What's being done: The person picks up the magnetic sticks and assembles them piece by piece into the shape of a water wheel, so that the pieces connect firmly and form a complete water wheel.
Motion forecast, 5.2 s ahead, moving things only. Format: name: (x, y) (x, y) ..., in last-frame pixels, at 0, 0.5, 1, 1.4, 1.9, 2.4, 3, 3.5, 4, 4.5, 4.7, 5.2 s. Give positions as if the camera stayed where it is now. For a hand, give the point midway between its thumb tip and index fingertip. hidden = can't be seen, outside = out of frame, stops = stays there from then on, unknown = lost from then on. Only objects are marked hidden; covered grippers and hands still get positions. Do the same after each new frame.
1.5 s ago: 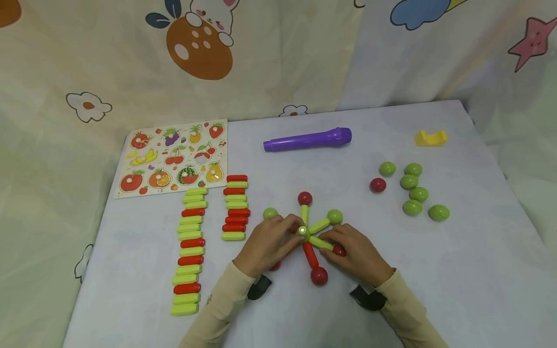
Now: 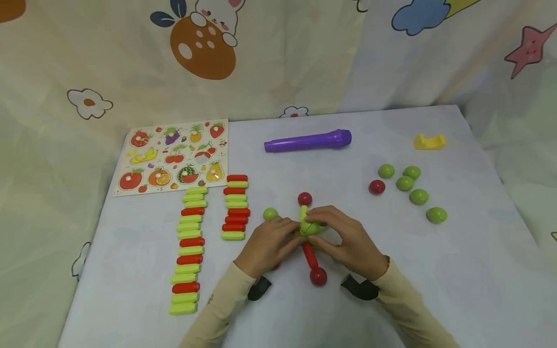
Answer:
lime magnetic stick: (233, 235) (240, 235) (246, 237) (308, 251) (331, 237) (326, 239) (326, 240) (323, 237) (323, 237) (327, 241) stops
red magnetic stick: (233, 227) (233, 227) (233, 227) (233, 227) (233, 227) (233, 227) (240, 229) (244, 230) (321, 252) (355, 247) (346, 254) (346, 254)
left hand: (307, 238) (261, 229) (249, 243) (307, 252) (314, 232) (311, 232) (267, 225) (245, 233) (320, 254) (324, 241) (322, 240) (236, 224)
right hand: (311, 232) (319, 231) (333, 233) (314, 256) (336, 241) (333, 246) (338, 241) (351, 233) (330, 254) (351, 250) (342, 259) (339, 261)

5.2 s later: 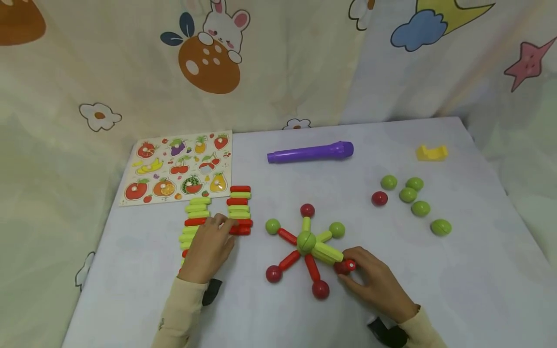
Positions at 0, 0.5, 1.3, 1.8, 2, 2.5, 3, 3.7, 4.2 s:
red magnetic ball: (379, 198) (379, 198) (379, 198) (360, 228) (357, 258) (352, 260) stops
red magnetic stick: (240, 231) (246, 233) (240, 238) (236, 239) (236, 238) (248, 232) (321, 245) (326, 220) (319, 225)
left hand: (238, 234) (240, 235) (237, 241) (230, 244) (232, 244) (245, 240) (316, 252) (312, 243) (310, 243)
right hand: (341, 272) (358, 261) (388, 217) (363, 231) (358, 260) (353, 263) (330, 242) (335, 219) (324, 219)

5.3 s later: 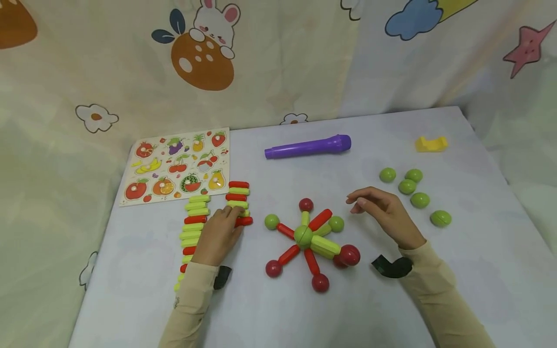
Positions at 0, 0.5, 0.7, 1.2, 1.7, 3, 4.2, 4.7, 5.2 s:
magnetic stick-and-ball wheel: (304, 242) (304, 242) (304, 242) (306, 240) (305, 240) (305, 241) (303, 241) (305, 236) (303, 230)
green magnetic ball: (303, 236) (303, 236) (303, 236) (304, 232) (304, 235) (305, 235) (303, 236) (304, 229) (302, 221)
lime magnetic stick: (326, 245) (326, 245) (326, 245) (326, 245) (326, 245) (326, 245) (323, 248) (317, 249) (290, 240)
red magnetic ball: (350, 255) (350, 255) (350, 255) (350, 255) (350, 255) (350, 255) (344, 261) (332, 269) (278, 261)
red magnetic stick: (320, 219) (320, 219) (320, 219) (320, 219) (321, 222) (322, 223) (323, 225) (327, 229) (314, 242)
red magnetic stick: (244, 221) (289, 222) (319, 222) (340, 216) (338, 216) hidden hidden hidden hidden
green magnetic ball: (420, 200) (420, 200) (420, 200) (420, 200) (420, 200) (343, 215) (341, 214) (350, 227) (326, 265)
left hand: (245, 221) (291, 227) (314, 231) (323, 223) (324, 227) (325, 227) (290, 256) (297, 242) (297, 222)
right hand: (357, 201) (333, 215) (321, 226) (343, 219) (374, 197) (348, 217) (339, 227) (343, 237) (325, 272)

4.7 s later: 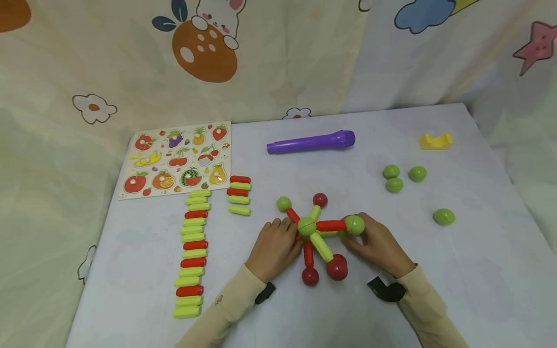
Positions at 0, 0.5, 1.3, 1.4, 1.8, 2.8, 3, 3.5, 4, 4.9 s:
magnetic stick-and-ball wheel: (307, 233) (306, 227) (302, 231) (302, 230) (303, 229) (297, 232) (297, 232) (298, 232) (294, 234) (289, 237)
green magnetic ball: (306, 226) (305, 218) (303, 222) (302, 220) (307, 215) (299, 218) (298, 218) (299, 219) (295, 224) (288, 228)
lime magnetic stick: (321, 246) (293, 237) (289, 239) (290, 240) (296, 234) (287, 238) (286, 238) (287, 240) (284, 246) (277, 250)
red magnetic ball: (337, 268) (281, 258) (272, 257) (277, 260) (284, 254) (275, 258) (274, 259) (274, 261) (273, 270) (265, 273)
red magnetic stick: (331, 226) (317, 240) (312, 244) (314, 241) (320, 236) (312, 239) (311, 239) (312, 240) (310, 245) (303, 249)
green magnetic ball: (354, 225) (330, 263) (322, 269) (328, 265) (333, 258) (326, 260) (326, 261) (327, 261) (325, 266) (319, 271)
left hand: (299, 239) (300, 219) (287, 255) (292, 255) (298, 249) (289, 254) (289, 253) (299, 213) (302, 222) (244, 211)
right hand: (346, 235) (328, 271) (341, 241) (338, 247) (331, 251) (312, 220) (311, 220) (313, 222) (313, 244) (311, 240)

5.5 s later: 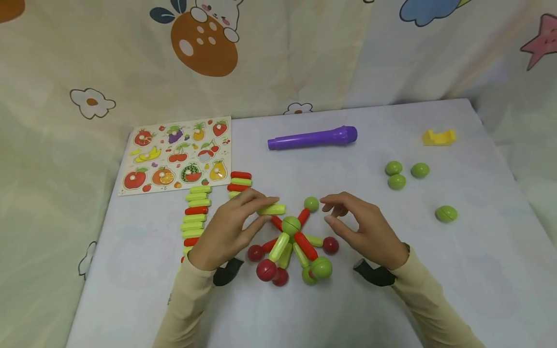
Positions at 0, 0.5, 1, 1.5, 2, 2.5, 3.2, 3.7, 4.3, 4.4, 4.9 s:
lime magnetic stick: (272, 210) (309, 222) (322, 228) (313, 231) (317, 230) stops
lime magnetic stick: (235, 194) (235, 194) (235, 194) (235, 194) (235, 194) (244, 197) (307, 242) (349, 231) (338, 243) stops
green magnetic ball: (446, 214) (446, 214) (446, 214) (446, 214) (446, 214) (446, 214) (446, 214) (446, 214) (446, 214) (446, 214) (431, 214)
left hand: (278, 213) (301, 220) (295, 226) (296, 227) (297, 224) (248, 199) (306, 244) (307, 235) (304, 229) (306, 229) (310, 235)
right hand: (325, 214) (315, 226) (325, 233) (318, 235) (324, 233) (346, 221) (323, 245) (344, 235) (345, 244) (366, 230) (427, 215)

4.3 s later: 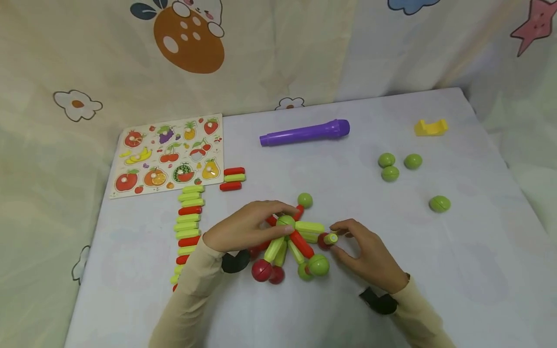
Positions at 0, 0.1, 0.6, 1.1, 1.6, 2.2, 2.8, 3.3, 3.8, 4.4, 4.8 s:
magnetic stick-and-ball wheel: (286, 232) (286, 232) (285, 233) (286, 233) (285, 233) (286, 232) (293, 223) (296, 217) (302, 215) stops
green magnetic ball: (285, 224) (285, 223) (285, 224) (285, 224) (285, 223) (285, 225) (293, 213) (297, 209) (304, 207) stops
lime magnetic stick: (273, 248) (273, 248) (273, 248) (273, 248) (273, 248) (273, 248) (275, 231) (274, 210) (280, 202) (283, 200) (285, 197)
red magnetic ball: (262, 271) (262, 271) (262, 271) (262, 271) (262, 271) (262, 271) (261, 249) (252, 211) (260, 198) (263, 194) (267, 187)
red magnetic stick: (301, 245) (301, 245) (301, 245) (301, 245) (301, 245) (301, 245) (300, 237) (282, 228) (283, 220) (284, 218) (284, 215)
green magnetic ball: (319, 265) (319, 265) (319, 265) (319, 265) (319, 265) (319, 265) (307, 262) (267, 246) (263, 234) (263, 230) (262, 224)
lime magnetic stick: (310, 227) (310, 227) (310, 227) (310, 227) (310, 227) (310, 227) (313, 225) (299, 232) stops
green magnetic ball: (440, 204) (440, 204) (424, 206) (337, 233) (333, 235) (333, 236) (336, 238) (302, 258) (295, 256) (292, 254) (286, 251)
left hand: (297, 225) (299, 225) (303, 231) (303, 231) (300, 225) (265, 278) (275, 255) (263, 223) (268, 213) (271, 206) (275, 201)
right hand: (339, 239) (359, 224) (420, 206) (339, 234) (328, 237) (324, 246) (325, 252) (308, 265) (329, 230) (323, 232) (319, 213)

